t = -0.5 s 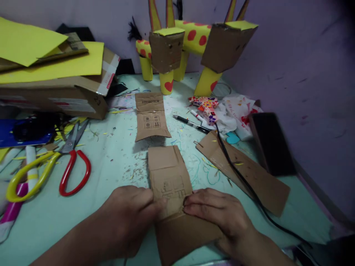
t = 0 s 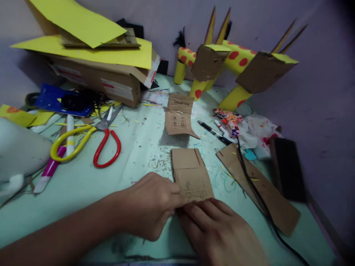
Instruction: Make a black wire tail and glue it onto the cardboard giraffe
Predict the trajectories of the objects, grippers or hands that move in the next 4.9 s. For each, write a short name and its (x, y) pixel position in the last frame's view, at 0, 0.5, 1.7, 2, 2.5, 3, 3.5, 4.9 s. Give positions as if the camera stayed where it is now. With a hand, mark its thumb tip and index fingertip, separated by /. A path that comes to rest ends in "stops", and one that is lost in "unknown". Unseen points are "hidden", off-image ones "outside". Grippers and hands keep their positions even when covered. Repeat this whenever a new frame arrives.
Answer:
plain folded cardboard strip: (192, 185) (194, 188) (193, 198) (193, 192) (194, 194) (195, 194) (195, 204) (198, 189)
left hand: (171, 211)/(183, 208) (180, 214)/(172, 209) (175, 226)/(189, 218) (186, 216)/(191, 215) (167, 172)/(163, 168) (192, 170)/(184, 158) (170, 177)/(178, 180) (194, 173)/(193, 165)

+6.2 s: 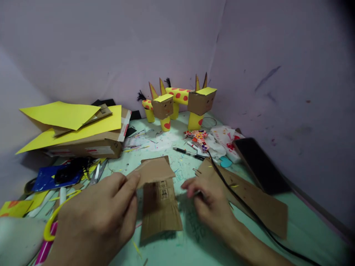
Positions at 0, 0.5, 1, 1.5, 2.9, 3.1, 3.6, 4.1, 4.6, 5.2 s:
plain folded cardboard strip: (154, 172) (161, 187) (159, 183) (156, 184) (145, 168) (144, 171) (124, 195) (106, 184) (169, 209) (172, 214)
folded cardboard strip with printed symbols: (161, 203) (161, 203) (161, 203) (161, 203) (161, 203) (161, 203) (161, 203) (152, 162) (152, 155) (152, 155)
left hand: (136, 193)/(141, 178) (157, 209)/(158, 175) (151, 212)/(145, 169) unknown
right hand: (198, 200)/(188, 199) (164, 212)/(164, 157) (168, 222)/(169, 155) (163, 223)/(167, 157) (183, 223)/(181, 186) (196, 170)/(195, 168) (210, 214)/(215, 149) (166, 177)/(156, 176) outside/(182, 233) (194, 250)/(181, 236)

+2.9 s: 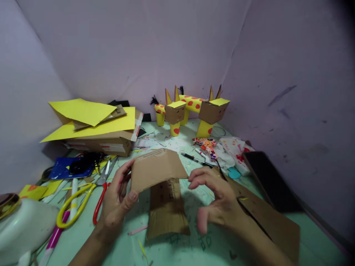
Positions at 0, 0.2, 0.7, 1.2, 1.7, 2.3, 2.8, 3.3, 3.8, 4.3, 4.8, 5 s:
plain folded cardboard strip: (158, 168) (157, 171) (138, 191) (122, 178) (177, 211) (178, 218) (177, 206) (183, 217) (121, 184) (136, 182) (151, 181) (183, 185)
folded cardboard strip with printed symbols: (167, 203) (167, 203) (167, 203) (162, 163) (162, 157) (162, 157) (162, 157) (162, 157) (162, 157) (161, 163) (183, 221) (183, 221)
left hand: (137, 187)/(134, 160) (134, 190)/(134, 161) (108, 188)/(143, 179) (99, 186)/(125, 171) (163, 203)/(182, 207) (169, 258)/(180, 244) (173, 237)/(170, 248) (166, 255)/(171, 213) (119, 218)/(115, 224) unknown
right hand: (195, 225)/(193, 189) (209, 175)/(207, 173) (227, 216)/(232, 156) (174, 180)/(165, 177) outside/(191, 236) (200, 256)/(186, 240) (191, 233)/(194, 238) (212, 249)/(197, 243) (196, 163)/(190, 162) (157, 140)/(158, 139) (193, 158)/(185, 152) (198, 176)/(180, 160)

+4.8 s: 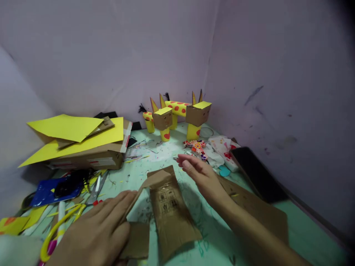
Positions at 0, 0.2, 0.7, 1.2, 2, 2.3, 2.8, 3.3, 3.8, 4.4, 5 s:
plain folded cardboard strip: (141, 194) (171, 193) (167, 186) (164, 193) (168, 202) (171, 201) (170, 196) (169, 195) (168, 183) (163, 178) (131, 183)
folded cardboard strip with printed symbols: (171, 211) (171, 211) (171, 211) (171, 211) (171, 211) (171, 211) (168, 220) (162, 181) (171, 207) (164, 204) (168, 208)
left hand: (134, 237)/(139, 227) (155, 228)/(157, 218) (148, 229)/(162, 212) (147, 211)/(141, 179) (153, 210)/(151, 188) (155, 209)/(153, 185) (152, 201)/(154, 182) (168, 223)/(161, 187) (161, 199)/(163, 185) (137, 197)/(145, 182) (142, 213)/(132, 193)
right hand: (181, 164)/(175, 158) (184, 184)/(169, 168) (180, 221)/(168, 166) (180, 231)/(166, 178) (184, 221)/(178, 185) (193, 239)/(180, 177) (187, 230)/(178, 179) (184, 218)/(177, 179) (180, 195)/(178, 172) (189, 201)/(186, 171) (189, 234)/(174, 230)

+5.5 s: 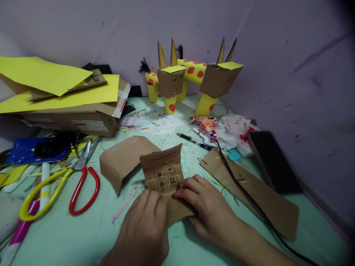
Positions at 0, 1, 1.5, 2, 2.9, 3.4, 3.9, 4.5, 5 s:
plain folded cardboard strip: (126, 159) (126, 159) (126, 159) (126, 159) (126, 159) (134, 148) (168, 175) (164, 179) (151, 171)
folded cardboard strip with printed symbols: (167, 182) (168, 192) (169, 206) (170, 207) (173, 214) (172, 211) (169, 203) stops
left hand: (158, 213)/(169, 204) (148, 176)/(143, 190) (149, 181)/(150, 185) (151, 182)/(149, 189) (123, 163)/(115, 139) (130, 160)/(120, 133) (159, 212)/(153, 160) (161, 210)/(147, 160) (151, 192)/(127, 150)
right hand: (194, 215)/(174, 202) (174, 162)/(177, 144) (176, 177)/(172, 178) (176, 179)/(169, 181) (205, 186)/(191, 162) (214, 241)/(190, 233) (191, 208)/(177, 198) (197, 182)/(188, 144) (186, 152)/(171, 141)

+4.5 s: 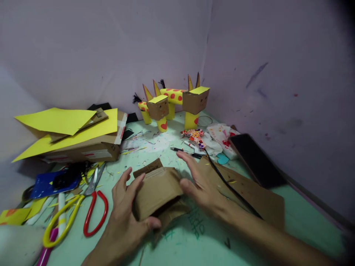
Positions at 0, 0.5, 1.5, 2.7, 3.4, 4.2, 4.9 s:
plain folded cardboard strip: (158, 190) (149, 184) (154, 185) (155, 178) (159, 165) (154, 167) (156, 159)
folded cardboard strip with printed symbols: (173, 212) (173, 212) (165, 203) (160, 199) (179, 167) (173, 166) (164, 175)
left hand: (160, 218)/(145, 176) (149, 202)/(128, 171) (151, 212)/(143, 175) (132, 177)/(144, 164) (148, 155)/(161, 150) (163, 183)/(152, 153) (147, 176)/(146, 161)
right hand: (180, 187)/(175, 157) (173, 165)/(164, 157) (173, 167)/(161, 161) (160, 182)/(162, 161) (173, 148)/(168, 152) (173, 145)/(165, 152) (167, 153)/(166, 154)

